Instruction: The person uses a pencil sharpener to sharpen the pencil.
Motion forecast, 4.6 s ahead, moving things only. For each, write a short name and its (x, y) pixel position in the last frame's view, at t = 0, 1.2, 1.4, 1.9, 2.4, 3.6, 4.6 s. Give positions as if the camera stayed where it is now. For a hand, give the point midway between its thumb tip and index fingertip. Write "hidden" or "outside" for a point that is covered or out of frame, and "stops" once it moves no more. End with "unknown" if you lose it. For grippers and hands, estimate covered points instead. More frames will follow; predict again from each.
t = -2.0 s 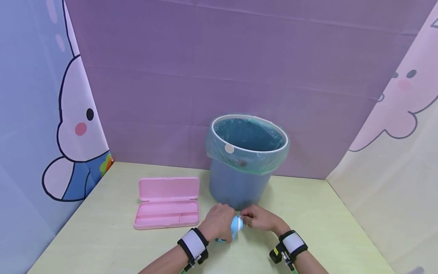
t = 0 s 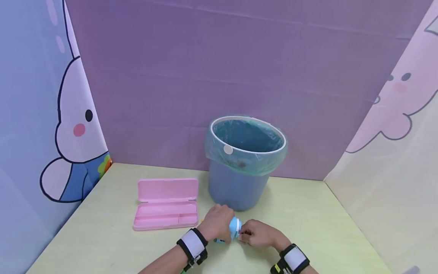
right hand: (240, 234) (240, 239) (241, 239) (243, 239) (244, 237) (245, 227) (244, 214)

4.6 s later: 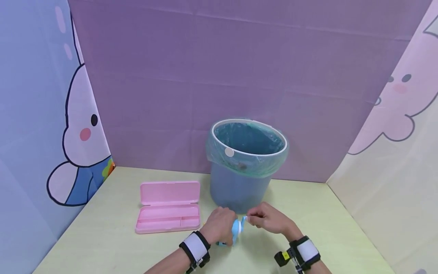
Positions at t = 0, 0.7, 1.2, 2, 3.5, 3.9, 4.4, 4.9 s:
right hand: (246, 217) (244, 213) (243, 212) (241, 216) (242, 233) (242, 236) (243, 240) (244, 242)

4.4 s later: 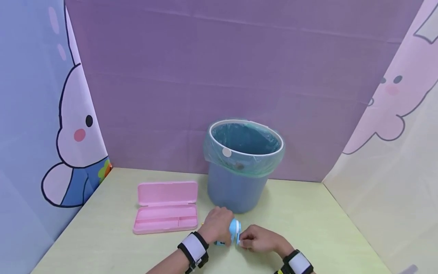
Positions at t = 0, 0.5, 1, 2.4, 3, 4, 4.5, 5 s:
right hand: (240, 240) (242, 241) (243, 240) (244, 218) (242, 214) (241, 212) (239, 216) (238, 223)

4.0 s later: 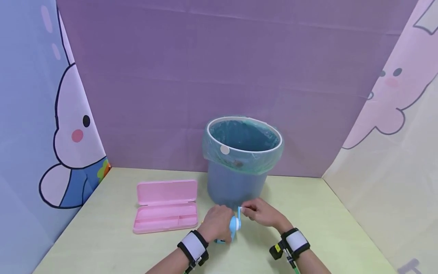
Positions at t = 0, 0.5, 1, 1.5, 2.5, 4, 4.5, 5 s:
right hand: (241, 209) (239, 214) (238, 220) (239, 225) (241, 237) (244, 231) (243, 220) (243, 215)

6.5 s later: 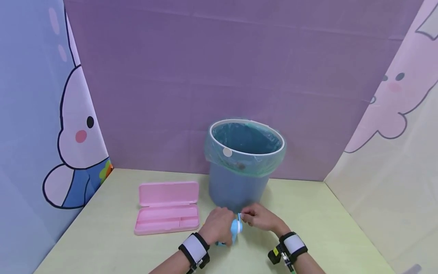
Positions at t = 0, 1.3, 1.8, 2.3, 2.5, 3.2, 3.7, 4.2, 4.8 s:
right hand: (240, 215) (240, 233) (241, 239) (244, 241) (245, 240) (246, 234) (245, 224) (244, 217) (241, 212)

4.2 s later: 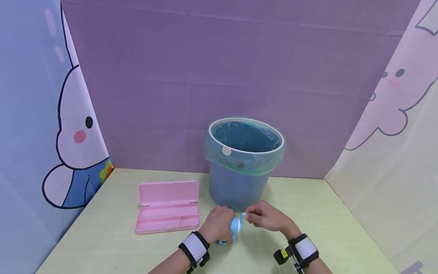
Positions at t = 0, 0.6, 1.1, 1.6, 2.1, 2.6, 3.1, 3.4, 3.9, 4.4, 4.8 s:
right hand: (244, 216) (241, 211) (240, 219) (239, 224) (240, 230) (241, 236) (242, 240) (244, 240) (246, 234) (246, 225) (244, 215)

